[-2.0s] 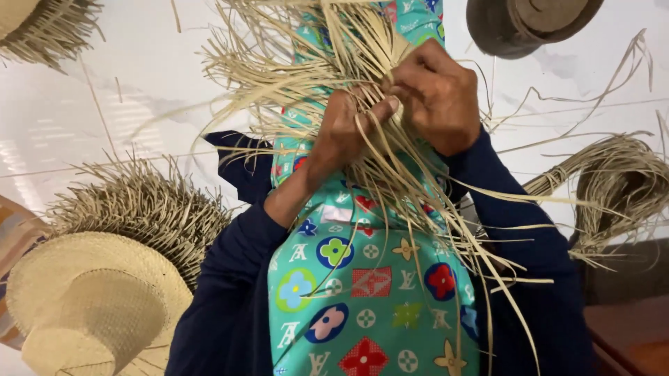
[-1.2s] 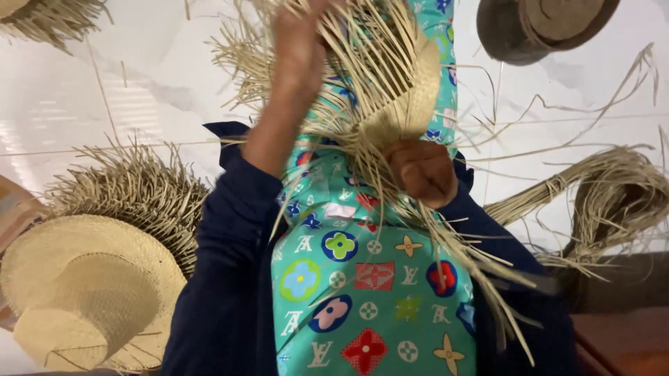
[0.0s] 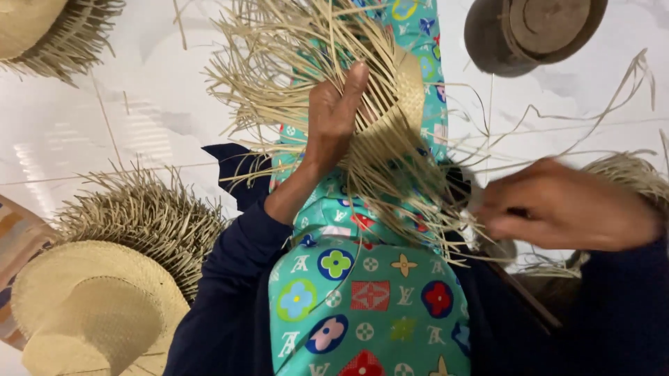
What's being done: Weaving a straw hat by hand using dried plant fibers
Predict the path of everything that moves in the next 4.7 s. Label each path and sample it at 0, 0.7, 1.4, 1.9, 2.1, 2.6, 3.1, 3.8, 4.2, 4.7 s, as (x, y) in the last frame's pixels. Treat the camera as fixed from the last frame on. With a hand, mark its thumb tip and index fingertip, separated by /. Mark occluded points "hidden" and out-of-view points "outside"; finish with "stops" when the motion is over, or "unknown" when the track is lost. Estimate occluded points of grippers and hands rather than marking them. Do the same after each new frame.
partly woven straw hat with loose strands: (366, 99) (371, 96) (375, 96) (382, 94) (383, 96) (385, 98) (381, 103) (374, 110) (370, 109) (363, 113)
left hand: (362, 72)/(361, 125) (399, 102)/(387, 118) (388, 116)/(396, 109) (410, 96)/(408, 101) (411, 111)/(399, 117) (407, 115)/(399, 110) (399, 113)/(389, 111) (384, 101)/(378, 108) (351, 145)/(350, 135) (345, 145)/(349, 148)
right hand: (481, 219)/(498, 222) (428, 108)/(410, 87) (421, 115)/(404, 102) (374, 170)/(371, 166) (361, 176)/(362, 171) (338, 190)/(337, 189) (328, 186)/(324, 183) (325, 191)/(326, 187) (322, 191)/(321, 186) (403, 177)/(372, 161)

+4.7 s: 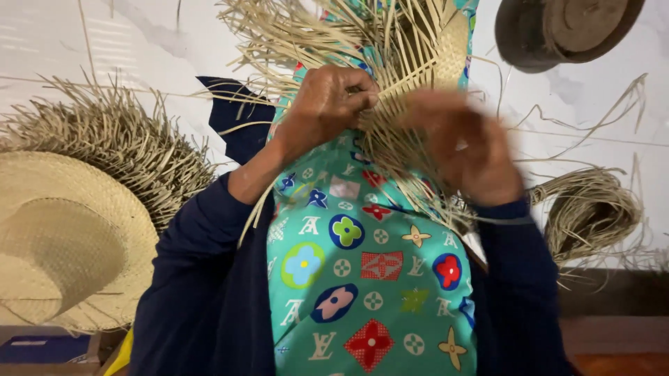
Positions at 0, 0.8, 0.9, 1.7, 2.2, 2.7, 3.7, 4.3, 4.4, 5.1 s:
partly woven straw hat with loose strands: (399, 68) (394, 53) (395, 53) (405, 58) (408, 58) (403, 61) (404, 55) (405, 60) (403, 60) (413, 68)
left hand: (372, 101)/(374, 105) (382, 96)/(380, 108) (383, 98)/(385, 106) (389, 103)/(396, 96) (396, 102)/(402, 98) (399, 103)/(398, 98) (406, 99)/(406, 91) (407, 102)/(394, 103) (407, 101)/(392, 103) (408, 97)/(402, 109)
right hand: (422, 147)/(396, 124) (409, 88)/(403, 90) (401, 87)/(403, 92) (394, 124)/(400, 111) (418, 126)/(404, 104) (413, 81)/(414, 73) (431, 79)/(423, 66) (404, 72)/(414, 76) (412, 64)/(419, 71) (413, 108)/(420, 102)

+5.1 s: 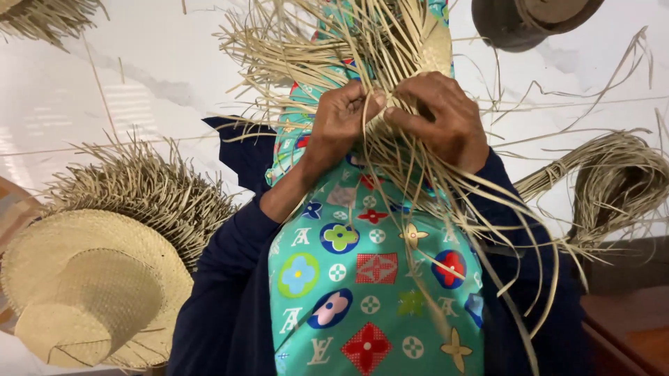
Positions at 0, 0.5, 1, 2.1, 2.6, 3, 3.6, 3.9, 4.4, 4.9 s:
partly woven straw hat with loose strands: (382, 73) (374, 71) (380, 74) (374, 69) (374, 69) (372, 64) stops
left hand: (381, 102)/(379, 114) (383, 107)/(366, 118) (383, 102)/(392, 94) (385, 97)/(389, 89) (390, 92)/(389, 96) (389, 93)/(388, 89) (390, 87)/(392, 87) (388, 97)/(387, 95) (392, 106)/(396, 83) (393, 90)/(373, 95)
right hand: (389, 111)/(395, 104) (380, 90)/(392, 80) (410, 109)/(394, 106) (385, 87)/(400, 81) (395, 79)/(400, 81) (403, 82)/(409, 74) (394, 84)/(403, 76) (394, 99)/(394, 95) (389, 86)/(404, 82) (399, 92)/(400, 88)

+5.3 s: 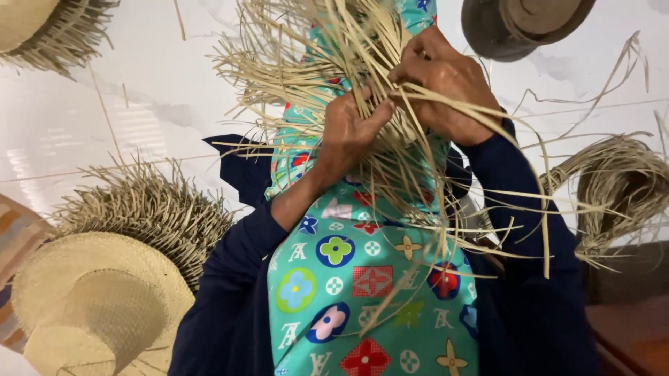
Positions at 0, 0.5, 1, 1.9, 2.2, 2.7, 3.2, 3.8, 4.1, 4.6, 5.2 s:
left hand: (392, 105)/(392, 99) (390, 99)/(396, 100) (386, 95)/(401, 92) (391, 100)/(396, 83) (397, 98)/(404, 91) (380, 101)/(385, 70) (371, 61)/(360, 80) (401, 88)/(401, 86) (397, 77)/(387, 98) (394, 77)/(390, 84) (396, 88)/(400, 81)
right hand: (399, 87)/(401, 81) (395, 93)/(397, 93) (399, 91)/(408, 93) (398, 84)/(393, 79) (396, 81)/(397, 83) (404, 148)/(395, 164) (392, 151)/(396, 170) (414, 112)/(418, 100) (423, 103)/(429, 102) (408, 118)/(402, 104) (408, 86)/(399, 70)

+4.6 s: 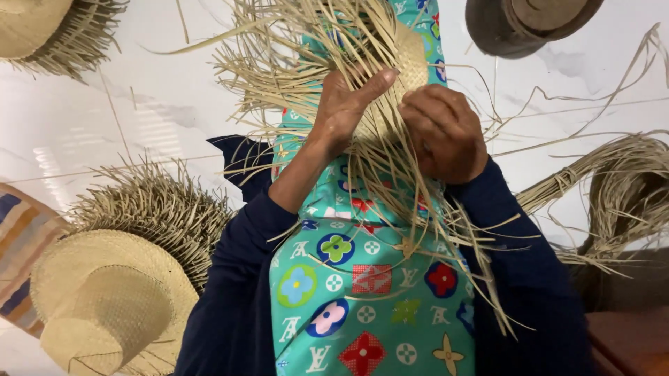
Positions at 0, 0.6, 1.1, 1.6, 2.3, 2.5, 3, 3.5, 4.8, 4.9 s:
left hand: (392, 78)/(390, 85) (394, 89)/(398, 82) (392, 87)/(398, 82) (401, 89)/(394, 83) (399, 92)/(407, 83) (403, 84)/(400, 86) (392, 83)/(387, 89) (392, 92)/(383, 96) (371, 100)/(371, 108) (359, 121)/(362, 114)
right hand: (409, 118)/(401, 104) (408, 86)/(398, 71) (394, 114)/(389, 117) (414, 83)/(410, 79) (396, 88)/(411, 103) (367, 151)/(368, 149) (329, 181)/(333, 180) (334, 194)/(330, 189) (328, 200)/(319, 187) (327, 199)/(322, 186)

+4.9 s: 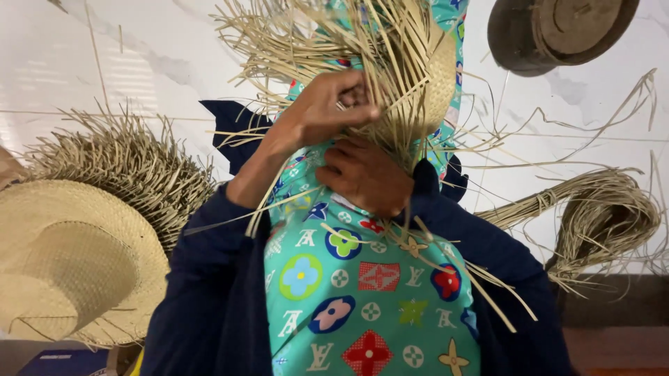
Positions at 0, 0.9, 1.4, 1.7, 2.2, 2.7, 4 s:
left hand: (379, 113)/(379, 107) (405, 98)/(400, 97) (362, 118)/(365, 116) (362, 117)/(365, 119) (369, 109)/(375, 114) (370, 115)/(381, 111) (377, 111)/(380, 110)
right hand: (326, 188)/(323, 174) (317, 182)/(322, 179) (323, 179)/(315, 171) (513, 103)/(454, 95) (389, 101)/(385, 101) (389, 95)/(388, 96) (381, 119)/(376, 119)

